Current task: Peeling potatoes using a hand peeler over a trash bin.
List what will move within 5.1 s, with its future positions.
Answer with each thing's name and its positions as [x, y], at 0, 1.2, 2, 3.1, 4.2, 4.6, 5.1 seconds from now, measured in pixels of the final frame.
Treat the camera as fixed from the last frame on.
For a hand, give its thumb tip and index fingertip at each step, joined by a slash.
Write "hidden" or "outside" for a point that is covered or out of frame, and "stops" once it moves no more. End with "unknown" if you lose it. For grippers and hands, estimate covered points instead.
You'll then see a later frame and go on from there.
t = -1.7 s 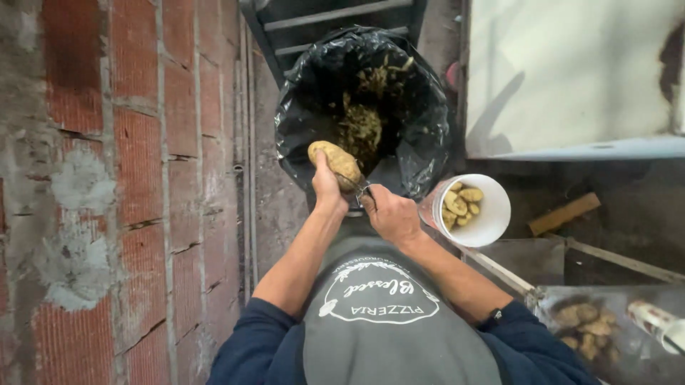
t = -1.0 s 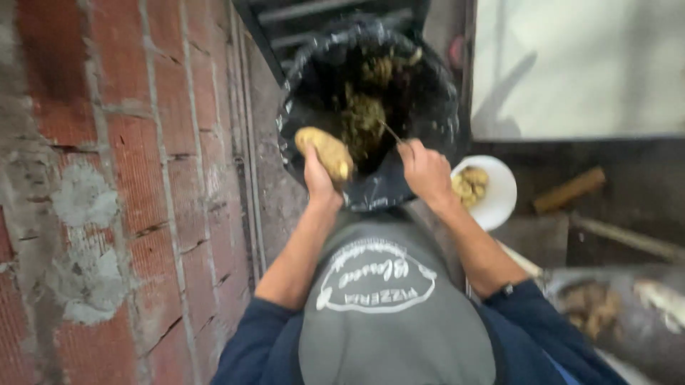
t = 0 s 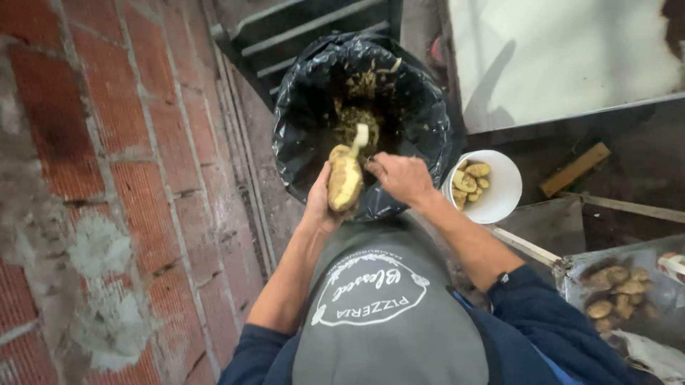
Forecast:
large oblong potato: [344, 179] [324, 181] [329, 187] [333, 201] [326, 188] [333, 196] [321, 185]
metal hand peeler: [365, 160] [357, 159] [342, 177] [355, 164] [349, 190] [347, 166] [355, 186]
left hand: [327, 163]/[352, 168] [300, 164]/[329, 164] [310, 168]/[336, 173] [324, 179]/[341, 187] [305, 167]/[329, 174] [317, 171]/[343, 182] [298, 163]/[325, 167]
right hand: [367, 166]/[379, 166] [362, 164]/[374, 167] [348, 183]/[356, 175] [362, 169]/[372, 174] [351, 194]/[358, 191] [353, 169]/[363, 173] [355, 191]/[363, 187]

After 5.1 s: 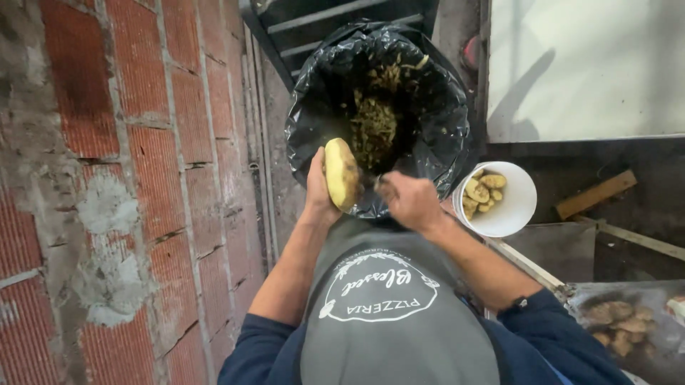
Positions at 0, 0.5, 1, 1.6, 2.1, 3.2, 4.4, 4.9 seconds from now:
large oblong potato: [341, 174] [338, 178] [354, 187] [352, 188] [353, 189] [342, 194] [331, 178] [319, 176]
metal hand peeler: [377, 181] [362, 172] [377, 158] [380, 164] [385, 159] [374, 153] [344, 185] [356, 163]
left hand: [321, 148]/[349, 156] [321, 151]/[347, 157] [340, 161]/[367, 171] [335, 162]/[367, 171] [340, 169]/[364, 163] [339, 181]/[341, 163] [314, 150]/[335, 159] [302, 153]/[327, 155]
right hand: [377, 186]/[384, 182] [362, 175]/[373, 176] [379, 163]/[388, 167] [378, 170]/[389, 170] [389, 163]/[390, 168] [379, 158]/[389, 161] [348, 193]/[357, 188] [360, 166]/[366, 167]

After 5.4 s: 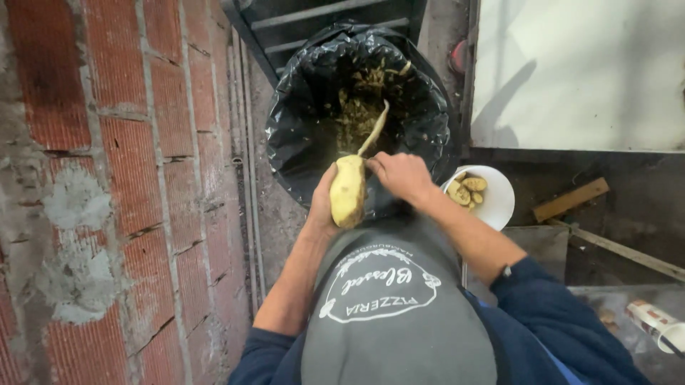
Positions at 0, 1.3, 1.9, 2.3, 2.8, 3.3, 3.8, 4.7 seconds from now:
large oblong potato: [348, 191] [333, 175] [329, 172] [340, 187] [331, 174] [336, 182] [342, 190] [340, 183]
metal hand peeler: [364, 159] [358, 189] [374, 170] [361, 157] [354, 194] [373, 154] [362, 153] [354, 154]
left hand: [334, 164]/[360, 168] [313, 157]/[338, 154] [308, 154]/[336, 150] [321, 167]/[347, 166] [307, 157]/[337, 156] [319, 167]/[343, 170] [327, 170]/[350, 173] [324, 162]/[347, 165]
right hand: [369, 163]/[375, 164] [364, 198]/[369, 189] [377, 174]/[382, 171] [363, 162]/[372, 162] [360, 203]/[364, 194] [380, 158]/[385, 161] [366, 156]/[378, 158] [360, 157]/[372, 159]

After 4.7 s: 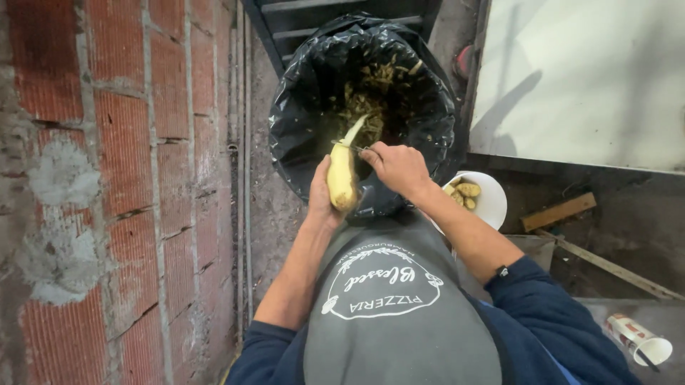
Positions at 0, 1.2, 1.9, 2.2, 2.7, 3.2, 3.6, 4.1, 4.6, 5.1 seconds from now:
metal hand peeler: [356, 150] [356, 191] [377, 151] [353, 193] [368, 156] [371, 141] [355, 197] [367, 156] [351, 195] [375, 148]
left hand: [327, 156]/[349, 160] [318, 157]/[343, 159] [313, 153]/[349, 155] [313, 153]/[341, 153] [326, 166]/[361, 175] [334, 173]/[347, 165] [315, 157]/[344, 160] [328, 167]/[359, 175] [307, 156]/[335, 156] [325, 163]/[356, 164]
right hand: [363, 153]/[374, 156] [362, 198]/[373, 194] [384, 154]/[391, 162] [358, 200]/[366, 192] [371, 157]/[385, 162] [378, 147]/[385, 154] [362, 205]/[368, 198] [369, 158]/[384, 163] [359, 203]/[365, 198] [382, 152]/[392, 160]

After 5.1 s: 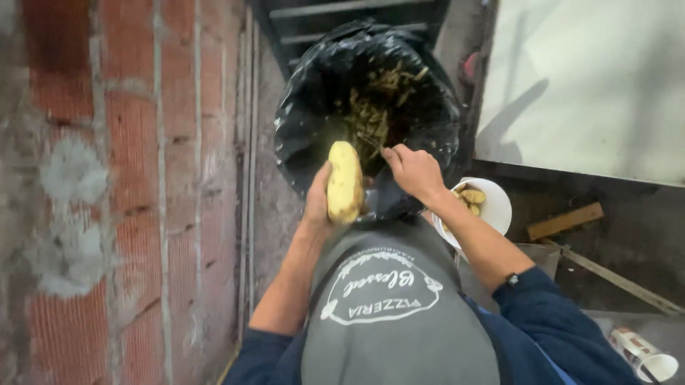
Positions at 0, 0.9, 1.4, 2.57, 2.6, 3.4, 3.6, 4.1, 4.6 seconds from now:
large oblong potato: [345, 182] [340, 173] [357, 198] [353, 182] [351, 180] [336, 171] [340, 176] [344, 177] [347, 176]
metal hand peeler: [379, 148] [379, 179] [379, 157] [375, 147] [377, 148] [373, 156] [378, 152] [378, 162] [375, 171]
left hand: [328, 162]/[359, 164] [321, 157]/[349, 156] [350, 175]/[379, 186] [358, 193]/[355, 161] [358, 191]/[354, 162] [350, 184]/[324, 158] [350, 191]/[327, 162] [342, 189]/[331, 161] [340, 187]/[334, 164]
right hand: [385, 152]/[396, 160] [382, 184]/[386, 182] [383, 160]/[394, 164] [381, 145]/[379, 154] [382, 146]/[382, 149] [376, 162]/[380, 161] [382, 159]/[388, 163] [380, 170]/[391, 170] [377, 180]/[390, 182]

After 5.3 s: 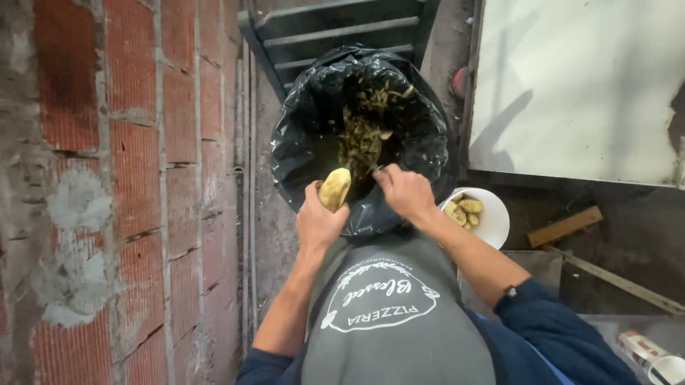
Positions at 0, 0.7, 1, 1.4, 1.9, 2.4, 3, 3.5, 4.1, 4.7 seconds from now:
large oblong potato: [334, 191] [335, 202] [331, 200] [332, 198] [334, 204] [337, 202] [330, 203] [331, 205] [328, 206] [332, 187]
metal hand peeler: [377, 170] [365, 172] [369, 171] [366, 179] [360, 172] [369, 169] [360, 179] [368, 164] [372, 166] [387, 201]
left hand: [343, 203]/[319, 181] [345, 204]/[334, 190] [334, 200]/[320, 179] [342, 199]/[331, 177] [343, 204]/[336, 189] [338, 195]/[343, 184] [319, 190]/[348, 196] [317, 188]/[350, 190] [334, 204]/[337, 190] [331, 179]/[326, 169]
right hand: [375, 174]/[387, 179] [370, 179]/[378, 184] [373, 177]/[377, 183] [366, 186]/[372, 183] [363, 178]/[377, 184] [373, 176]/[375, 179] [363, 186]/[370, 188] [372, 171]/[384, 174] [371, 171]/[387, 174] [392, 209]/[400, 214]

